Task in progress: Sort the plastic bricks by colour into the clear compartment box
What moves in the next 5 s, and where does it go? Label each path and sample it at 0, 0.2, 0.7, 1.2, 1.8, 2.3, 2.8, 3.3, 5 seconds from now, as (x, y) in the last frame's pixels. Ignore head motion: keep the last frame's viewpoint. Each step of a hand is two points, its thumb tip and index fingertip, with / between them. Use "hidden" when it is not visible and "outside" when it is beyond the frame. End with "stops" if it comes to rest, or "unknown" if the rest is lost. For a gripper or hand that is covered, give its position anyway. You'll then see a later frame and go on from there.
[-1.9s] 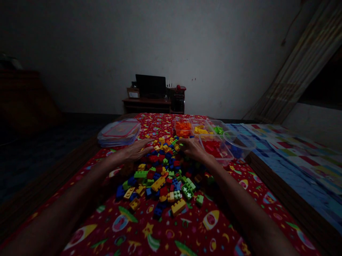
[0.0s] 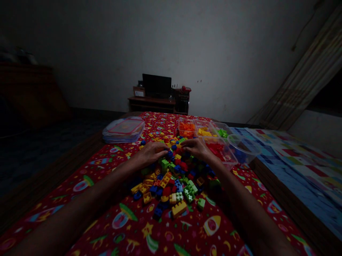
small red brick: (182, 148) (184, 146) (214, 139) hidden hidden hidden hidden hidden hidden
small red brick: hidden hidden hidden (178, 162) (196, 140) hidden hidden hidden hidden
left hand: (168, 152)/(170, 151) (166, 153)/(169, 151) (167, 155)/(169, 153) (163, 149)/(166, 148) (162, 150)/(166, 150) (161, 151)/(167, 150) (167, 155)/(170, 154) (172, 153)/(172, 142) unknown
right hand: (184, 149)/(179, 147) (186, 146)/(181, 143) (214, 137)/(209, 134) (179, 166)/(178, 160) (198, 146)/(195, 148) (206, 143)/(202, 142) (183, 163)/(181, 162) (176, 154)/(175, 149) (209, 137)/(210, 134)

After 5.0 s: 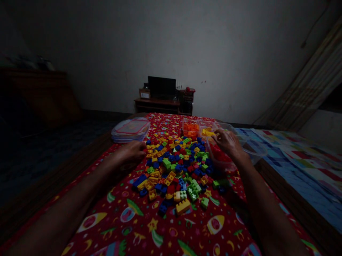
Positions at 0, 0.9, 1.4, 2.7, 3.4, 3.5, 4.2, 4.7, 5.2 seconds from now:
small yellow brick: hidden hidden hidden hidden hidden hidden hidden (175, 142) (194, 125)
right hand: (213, 137)/(214, 134) (203, 139)/(203, 140) (211, 138)/(211, 135) (216, 139)/(216, 137) (194, 145)/(192, 145) (188, 148)/(185, 143) (208, 123)/(209, 123) (177, 145)/(175, 142) (195, 127)/(197, 127)

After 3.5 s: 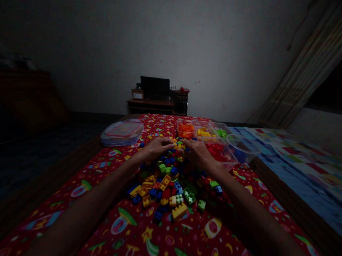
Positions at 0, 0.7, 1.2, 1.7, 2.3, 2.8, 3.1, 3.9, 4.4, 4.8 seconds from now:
small yellow brick: hidden hidden (170, 144) (189, 126) hidden hidden hidden hidden hidden hidden
small yellow brick: hidden hidden hidden hidden hidden (174, 145) (171, 145) (184, 131) hidden hidden
left hand: (175, 146)/(174, 149) (155, 153)/(157, 152) (160, 149)/(159, 152) (159, 145)/(161, 147) (152, 158)/(152, 160) (157, 148)/(158, 150) (162, 146)/(161, 147) (159, 139)/(157, 139) (153, 142)/(155, 141) (159, 145)/(160, 148)
right hand: (183, 150)/(180, 145) (202, 124)/(204, 124) (172, 147)/(170, 144) (190, 128)/(192, 127) (171, 142)/(172, 140) (175, 144)/(174, 142) (173, 145)/(171, 145) (182, 133)/(184, 133) (185, 135)/(188, 138) (181, 145)/(182, 149)

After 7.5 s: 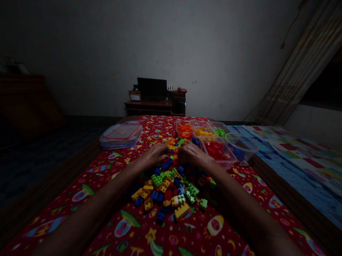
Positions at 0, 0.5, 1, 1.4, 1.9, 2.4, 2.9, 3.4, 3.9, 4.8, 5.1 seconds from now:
small red brick: hidden (183, 147) (211, 140) hidden hidden hidden hidden hidden hidden hidden hidden
left hand: (167, 156)/(169, 154) (166, 154)/(165, 153) (165, 151)/(167, 147) (163, 152)/(169, 150) (165, 154)/(170, 154) (168, 156)/(170, 154) (170, 153)/(169, 151) unknown
right hand: (182, 156)/(180, 155) (183, 153)/(184, 150) (211, 138)/(212, 136) (179, 156)/(175, 156) (180, 155)/(179, 156) (203, 139)/(201, 141) (191, 143)/(188, 143) (190, 145)/(187, 148) (195, 148)/(190, 147) (187, 151)/(180, 148) (186, 151)/(183, 153)

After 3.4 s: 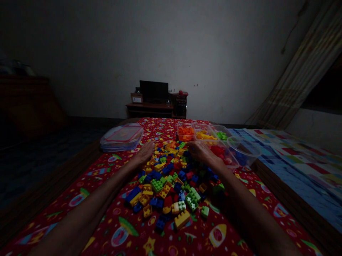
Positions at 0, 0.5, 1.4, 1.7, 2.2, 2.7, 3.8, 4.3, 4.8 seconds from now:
right hand: (191, 149)/(188, 152) (196, 152)/(191, 151) (189, 155)/(181, 152) (187, 155)/(184, 157) (191, 141)/(188, 142) (191, 132)/(189, 134) (179, 151)/(172, 145) (191, 147)/(185, 141) (207, 131)/(203, 131)

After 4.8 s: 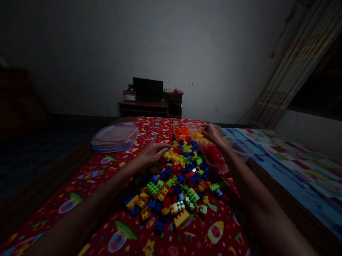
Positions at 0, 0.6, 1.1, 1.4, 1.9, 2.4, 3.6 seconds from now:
yellow rectangular brick: hidden (175, 153) (181, 148) (188, 141) (195, 137) hidden hidden
left hand: (168, 149)/(172, 148) (168, 160)/(172, 159) (168, 160)/(171, 157) (168, 160)/(171, 158) (168, 158)/(168, 158) (162, 154)/(165, 155) (165, 149)/(166, 147)
right hand: (203, 131)/(199, 131) (174, 157)/(173, 154) (181, 146)/(177, 146) (190, 139)/(188, 143) (196, 131)/(194, 130) (171, 155)/(170, 156) (175, 150)/(170, 147)

